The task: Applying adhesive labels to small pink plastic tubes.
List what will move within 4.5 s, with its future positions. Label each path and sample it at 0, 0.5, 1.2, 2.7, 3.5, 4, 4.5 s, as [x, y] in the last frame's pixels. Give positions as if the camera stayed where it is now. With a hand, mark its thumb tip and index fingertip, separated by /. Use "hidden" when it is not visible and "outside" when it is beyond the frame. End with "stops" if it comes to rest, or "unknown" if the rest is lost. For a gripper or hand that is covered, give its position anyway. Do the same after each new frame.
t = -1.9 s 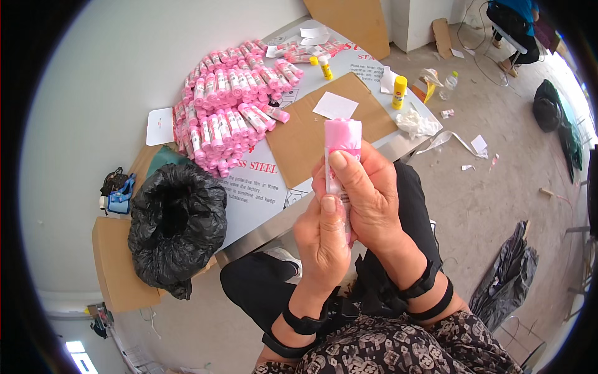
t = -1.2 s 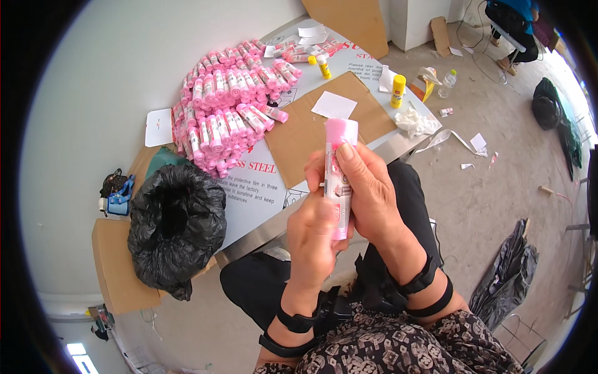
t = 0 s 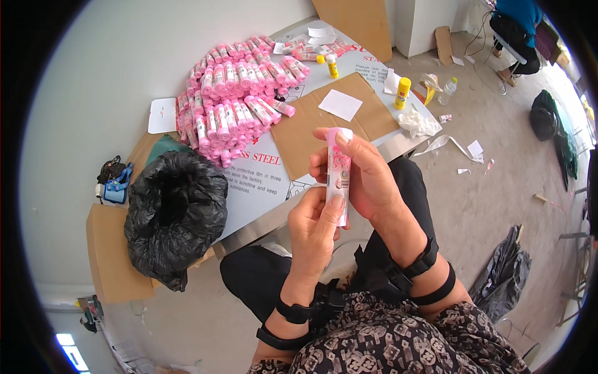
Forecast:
labeled pink roll: [338, 178] [317, 174] [244, 96] hidden hidden hidden hidden
bunch of unlabeled pink rolls: hidden hidden hidden [154, 229] [175, 226] [176, 174] hidden
left hand: [336, 195]/[343, 200] [328, 201]/[320, 195] [247, 107]/[241, 105] [158, 232]/[143, 223] [163, 212]/[162, 213] [184, 175]/[185, 176] [193, 167]/[187, 161]
right hand: [339, 130]/[319, 137] [320, 134]/[304, 145] [336, 163]/[329, 167] [299, 204]/[297, 208] [189, 190]/[185, 164] [197, 155]/[187, 142] [206, 194]/[182, 182]

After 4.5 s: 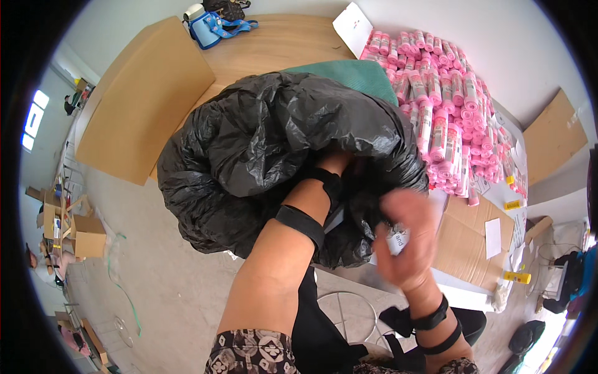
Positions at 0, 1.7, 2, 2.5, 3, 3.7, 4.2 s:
green sack with black plastic liner: [285, 159] [306, 200] [239, 153] [183, 147] [187, 198] [335, 338] [272, 286]
bunch of unlabeled pink rolls: hidden [352, 271] [401, 259] [384, 218] [375, 223] [388, 228] [397, 232]
left hand: [362, 139]/[355, 117] [232, 160]/[236, 112] [128, 98]/[138, 67] [83, 115]/[79, 86] [70, 194]/[62, 161] outside/[261, 366] [192, 360]/[153, 344]
right hand: [388, 227]/[395, 193] [380, 295]/[334, 252] [410, 285]/[395, 245] [381, 249]/[409, 200] [362, 260]/[378, 214] [293, 279]/[278, 259] unknown

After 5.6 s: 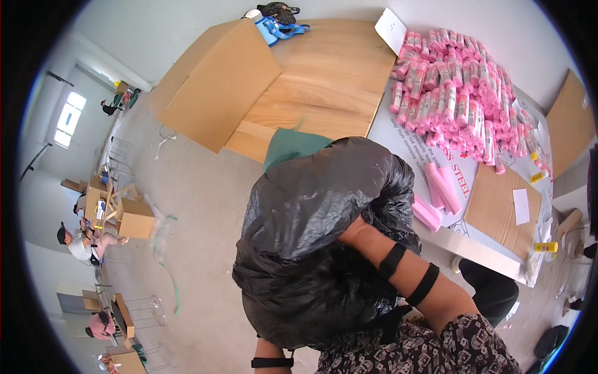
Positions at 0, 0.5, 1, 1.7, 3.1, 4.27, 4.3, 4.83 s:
green sack with black plastic liner: [322, 234] [320, 242] [307, 235] [313, 238] [221, 219] [265, 259] [257, 261] [219, 246]
left hand: [267, 274]/[265, 261] [247, 285]/[245, 273] [210, 247]/[202, 239] [251, 256]/[237, 237] [124, 210]/[113, 191] [243, 320]/[223, 307] [227, 325]/[208, 315] [150, 268]/[139, 250]
right hand: [324, 216]/[320, 204] [310, 220]/[304, 204] [311, 196]/[303, 177] [355, 181]/[362, 158] [289, 246]/[281, 229] [275, 264]/[275, 251] [272, 267]/[272, 254] [260, 257]/[256, 248]

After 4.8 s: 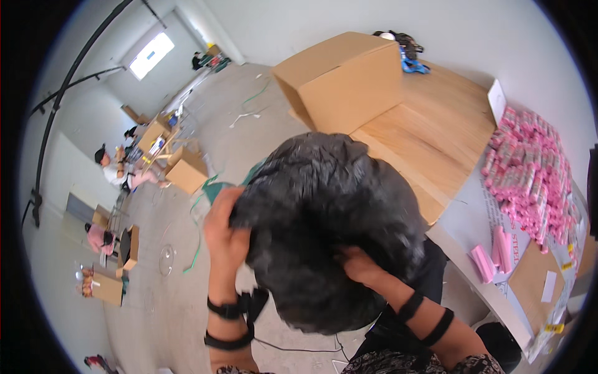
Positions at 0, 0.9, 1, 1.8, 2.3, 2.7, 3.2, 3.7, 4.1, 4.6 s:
green sack with black plastic liner: [322, 229] [337, 239] stops
left hand: [245, 219]/[244, 196] [321, 212]/[324, 205] [326, 201]/[328, 197] [467, 234]/[466, 233] [489, 249]/[499, 247] [471, 238]/[479, 237] stops
right hand: [336, 256]/[334, 247] [452, 312]/[449, 311] [456, 314]/[453, 314] [577, 258]/[575, 259] [578, 269]/[574, 275] [573, 267]/[575, 263] [567, 258]/[572, 247] [568, 258]/[569, 251] stops

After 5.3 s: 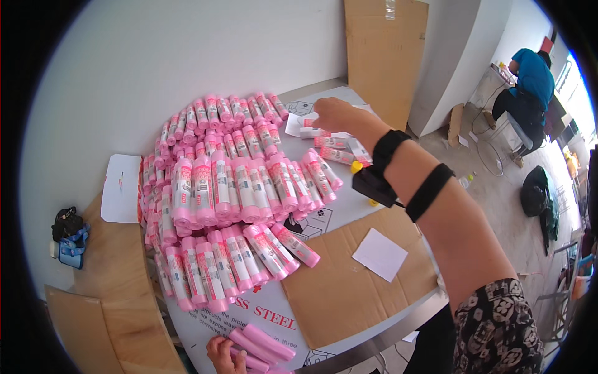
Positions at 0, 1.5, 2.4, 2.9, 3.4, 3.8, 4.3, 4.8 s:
pink printed label with white back: [299, 124] [315, 82] outside [311, 368] outside outside outside outside
pink printed label with white back: hidden [288, 101] outside outside outside outside outside [412, 373]
left hand: [242, 352]/[232, 341] [245, 347]/[235, 339] outside outside outside outside outside outside
right hand: [315, 129]/[318, 117] [316, 87]/[317, 83] outside outside outside outside outside/[410, 372] [408, 362]/[410, 357]

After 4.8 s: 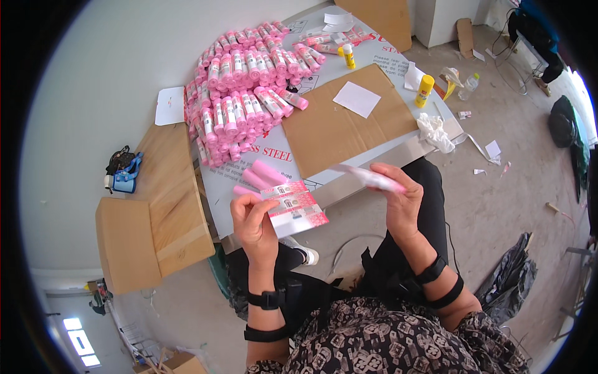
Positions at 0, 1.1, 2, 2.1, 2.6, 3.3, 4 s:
pink printed label with white back: [293, 208] [286, 190] [316, 200] [314, 197] [338, 162] [338, 159] [334, 142]
pink printed label with white back: [371, 179] [349, 145] [346, 159] [344, 159] [345, 134] [340, 135] hidden
left hand: [271, 211]/[275, 201] [291, 202]/[280, 190] [310, 199]/[309, 192] [309, 195]/[308, 188] [327, 153]/[328, 147] [330, 150]/[323, 149] [323, 140]/[322, 129]
right hand: [376, 180]/[374, 168] [313, 194]/[311, 188] [354, 146]/[352, 145] [354, 146]/[354, 145] [354, 137]/[351, 144] [348, 144]/[346, 147] [347, 132]/[348, 130]

